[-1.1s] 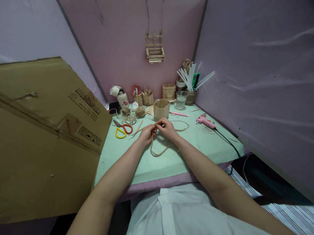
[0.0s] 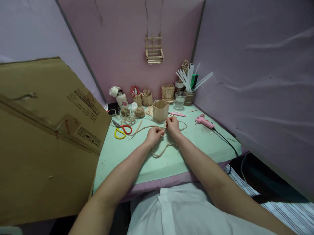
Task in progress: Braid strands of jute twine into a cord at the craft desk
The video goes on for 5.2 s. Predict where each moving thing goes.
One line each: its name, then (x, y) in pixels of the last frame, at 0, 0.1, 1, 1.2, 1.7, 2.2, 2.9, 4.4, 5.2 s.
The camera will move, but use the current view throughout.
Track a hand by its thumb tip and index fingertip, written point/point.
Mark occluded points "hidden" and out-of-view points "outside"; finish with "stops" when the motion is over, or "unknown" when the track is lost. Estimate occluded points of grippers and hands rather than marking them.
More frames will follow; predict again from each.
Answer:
jute twine strands being braided: (163, 131) (164, 131) (158, 128) (158, 128) (158, 129) (161, 129) (160, 128) stops
left hand: (164, 131)/(164, 133) (165, 131)/(165, 133) (159, 125)/(159, 126) (158, 125)/(158, 126) (156, 127)/(159, 128) (159, 128)/(161, 130) (158, 127)/(160, 128) (157, 127)/(159, 128) (157, 127)/(157, 128)
right hand: (167, 118)/(168, 121) (168, 118)/(169, 120) (164, 117)/(165, 120) (162, 119)/(162, 121) (158, 125)/(156, 124) (165, 120)/(164, 122) (168, 120)/(167, 115) (157, 124)/(159, 125) (158, 125)/(158, 123)

